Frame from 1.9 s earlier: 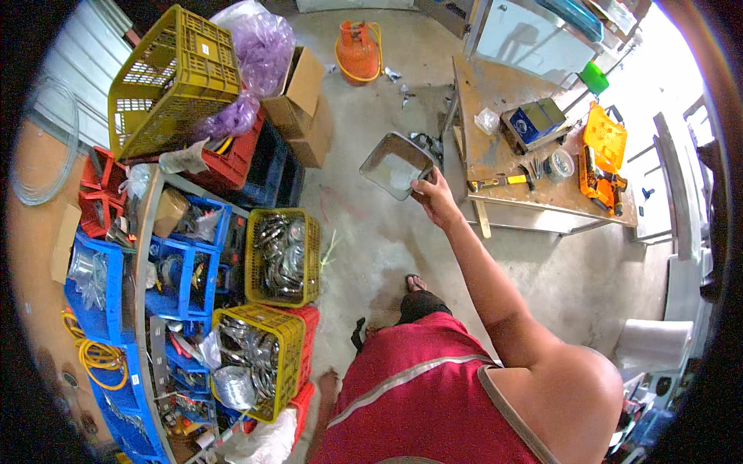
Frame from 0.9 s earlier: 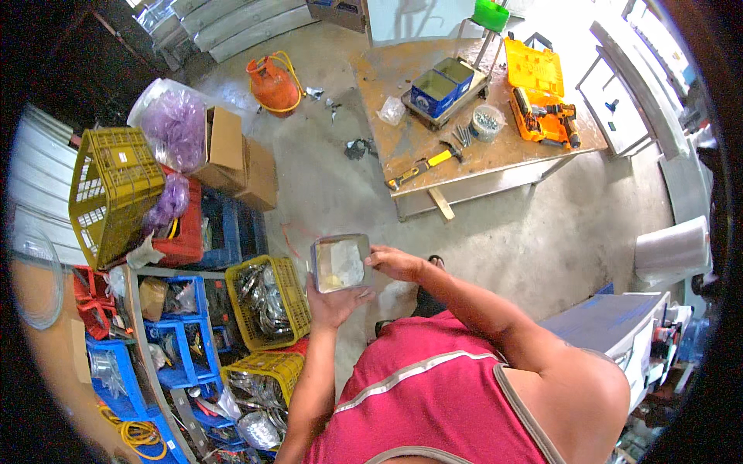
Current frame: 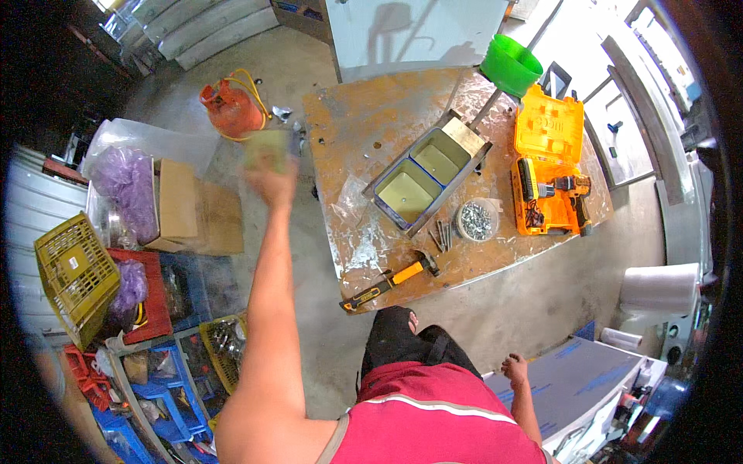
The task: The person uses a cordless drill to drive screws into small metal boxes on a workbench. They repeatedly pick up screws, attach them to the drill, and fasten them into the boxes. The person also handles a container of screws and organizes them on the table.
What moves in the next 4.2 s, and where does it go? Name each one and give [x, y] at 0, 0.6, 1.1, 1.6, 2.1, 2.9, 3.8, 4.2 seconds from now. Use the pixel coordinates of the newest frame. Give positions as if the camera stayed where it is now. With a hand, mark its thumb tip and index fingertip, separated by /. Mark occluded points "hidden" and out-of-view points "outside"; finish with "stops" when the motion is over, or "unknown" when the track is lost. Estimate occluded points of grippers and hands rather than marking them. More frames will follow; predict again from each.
blue square metal tin: [271, 152] [287, 122] [312, 143] [294, 126] [297, 127] [262, 344] [480, 342] [568, 324]
left hand: [286, 161]/[250, 150] [310, 145]/[276, 133] [314, 148]/[286, 131] [322, 150]/[290, 131] [329, 155]/[298, 128] [277, 329]/[236, 348] [441, 356]/[446, 330] [514, 323]/[541, 299]
right hand: [505, 359]/[507, 354] [511, 343]/[512, 338] [500, 370]/[499, 369] [510, 355]/[511, 351] [499, 369]/[500, 368] [532, 329]/[531, 327] [545, 327]/[543, 324] [546, 352]/[544, 350]

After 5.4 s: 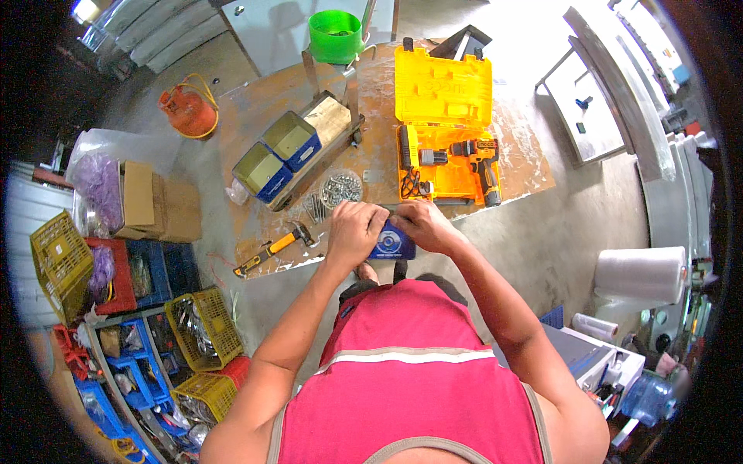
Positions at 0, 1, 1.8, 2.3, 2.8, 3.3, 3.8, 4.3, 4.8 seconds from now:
blue square metal tin: [390, 238] [388, 220] [381, 217] stops
orange cordless drill: [484, 159] [484, 159] [488, 169] [491, 175] [478, 183] [479, 193] [530, 215] [537, 180] [515, 170]
thin dark drill bit: hidden [457, 142] [448, 143] [438, 145] [438, 160] [438, 171] [412, 153] [455, 147] [459, 150]
left hand: [382, 211]/[375, 214] [376, 249]/[377, 241] [468, 190]/[422, 151] [493, 154]/[484, 145] [473, 154]/[465, 157] [443, 172]/[439, 171] [404, 147]/[403, 151] [459, 147]/[448, 150] [478, 165]/[472, 165]
right hand: [393, 220]/[403, 223] [460, 177]/[465, 161] [507, 216]/[488, 192] [500, 221]/[461, 211] [467, 218]/[458, 208] [479, 227]/[467, 210] [512, 238]/[510, 224] [528, 198]/[529, 198] [513, 184]/[525, 189]

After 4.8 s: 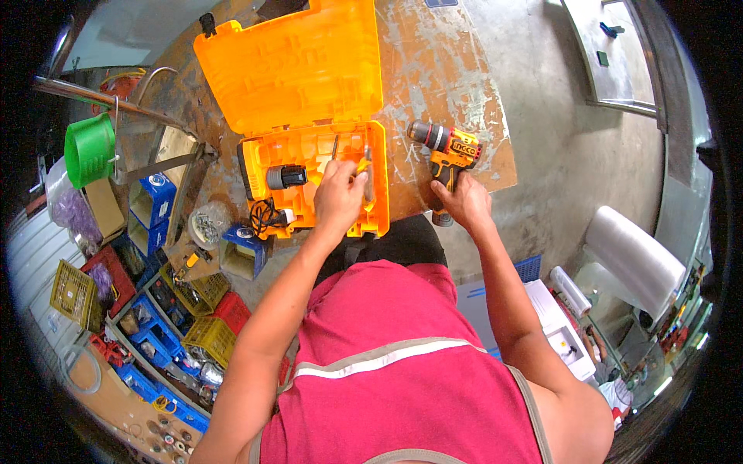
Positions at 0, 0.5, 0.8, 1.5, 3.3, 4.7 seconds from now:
yellow drill bit pouch: [366, 174] [303, 209] [325, 224] [307, 255] [326, 251] [351, 225]
left hand: [363, 174]/[355, 172] [289, 206]/[293, 195] [326, 251]/[323, 238] [296, 267]/[286, 245] [313, 229]/[326, 228] [299, 207]/[305, 182]
right hand: [437, 183]/[461, 186] [394, 192]/[401, 179] [325, 248]/[320, 211] [307, 267]/[292, 248] [332, 262]/[347, 250] [365, 220]/[366, 223]

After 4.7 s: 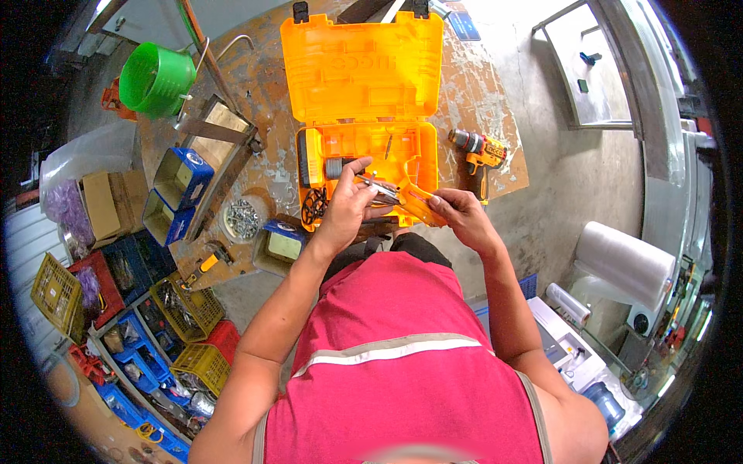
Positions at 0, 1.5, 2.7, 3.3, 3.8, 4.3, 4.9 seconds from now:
orange cordless drill: [483, 155] [483, 155] [490, 171] [448, 183] [439, 195] [430, 198] [430, 195]
yellow drill bit pouch: [419, 203] [414, 183] [440, 176] hidden hidden hidden hidden
thin steel drill bit: [378, 188] [396, 173] [429, 149] hidden hidden [446, 186] hidden
left hand: [370, 186]/[375, 165] [405, 185]/[401, 185] [422, 145]/[414, 129] [308, 131]/[259, 115] [366, 174]/[368, 153] [427, 180]/[425, 160] [361, 138]/[323, 83]
right hand: [431, 198]/[425, 206] [421, 190]/[422, 186] [480, 210]/[475, 197] [446, 237]/[432, 224] [435, 249]/[422, 232] [426, 252]/[413, 233] [431, 250]/[417, 237]

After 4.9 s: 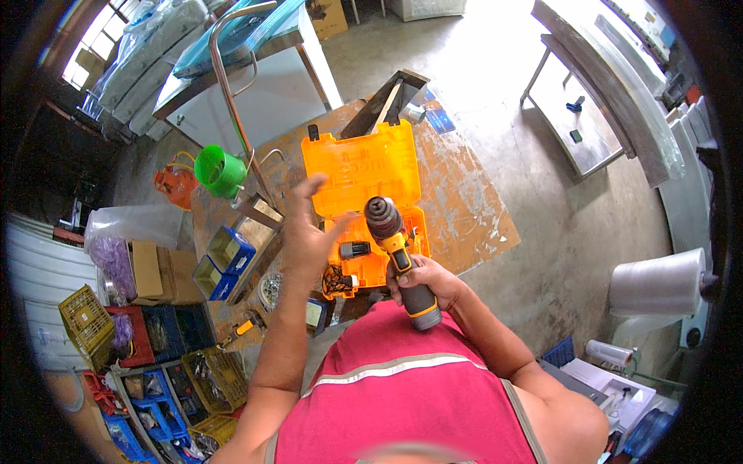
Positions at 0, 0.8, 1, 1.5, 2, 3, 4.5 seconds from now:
orange cordless drill: [395, 244] [394, 259] [392, 258] [394, 259] [394, 247] [395, 250] [393, 255]
thin steel drill bit: hidden hidden hidden hidden [343, 224] [360, 212] [375, 209]
left hand: [339, 206]/[315, 177] [365, 225]/[365, 220] [359, 230]/[357, 226] [353, 233]/[351, 233] [336, 222]/[335, 216] [355, 204]/[350, 198] [407, 220]/[380, 202]
right hand: [401, 282]/[393, 277] [397, 297]/[389, 289] [399, 301]/[391, 293] [396, 303]/[389, 293] [399, 283]/[391, 277] [401, 290]/[391, 281] [396, 288]/[384, 283]

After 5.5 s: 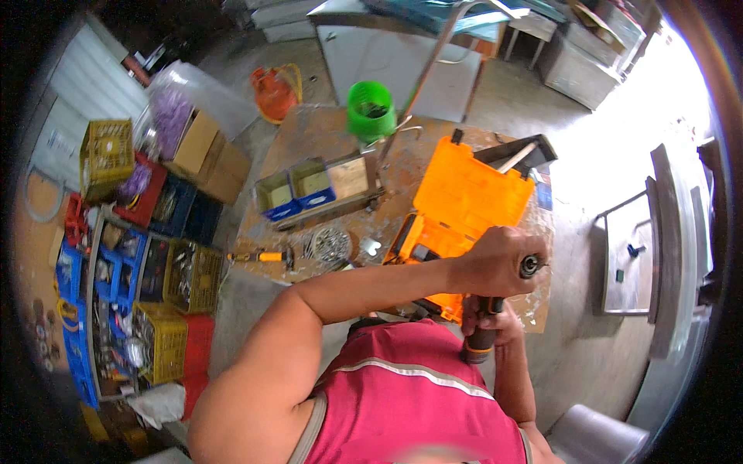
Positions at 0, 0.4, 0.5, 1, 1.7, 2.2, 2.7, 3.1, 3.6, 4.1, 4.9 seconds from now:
blue square metal tin: [435, 315] [435, 315] [435, 315] [337, 279] [294, 163] [301, 120] [293, 118] [323, 139] [324, 140] [329, 143] [330, 145]
orange cordless drill: [502, 296] [497, 275] [502, 264] [478, 275] [462, 247] [449, 265] [414, 255] [414, 248] [375, 201] [359, 184] [358, 177]
thin steel drill bit: [529, 264] [464, 238] [448, 236] [434, 228] [412, 211] [417, 221] [380, 211] [381, 207] hidden hidden hidden
left hand: [536, 275]/[534, 262] [477, 264]/[474, 230] [399, 251]/[390, 227] [343, 306]/[324, 268] [292, 202]/[270, 166] [318, 137]/[295, 126] [321, 159]/[298, 127] [344, 187]/[330, 141] [341, 192]/[325, 142] [345, 194]/[331, 147] [341, 200]/[325, 149]
right hand: [485, 323]/[471, 303] [505, 292]/[476, 281] [492, 292]/[482, 271] [456, 296]/[459, 274] [443, 270]/[444, 252] [424, 278]/[434, 263] [387, 271]/[397, 258] [387, 264]/[398, 252] [351, 220]/[372, 199] [343, 198]/[365, 180] [341, 189]/[353, 186]

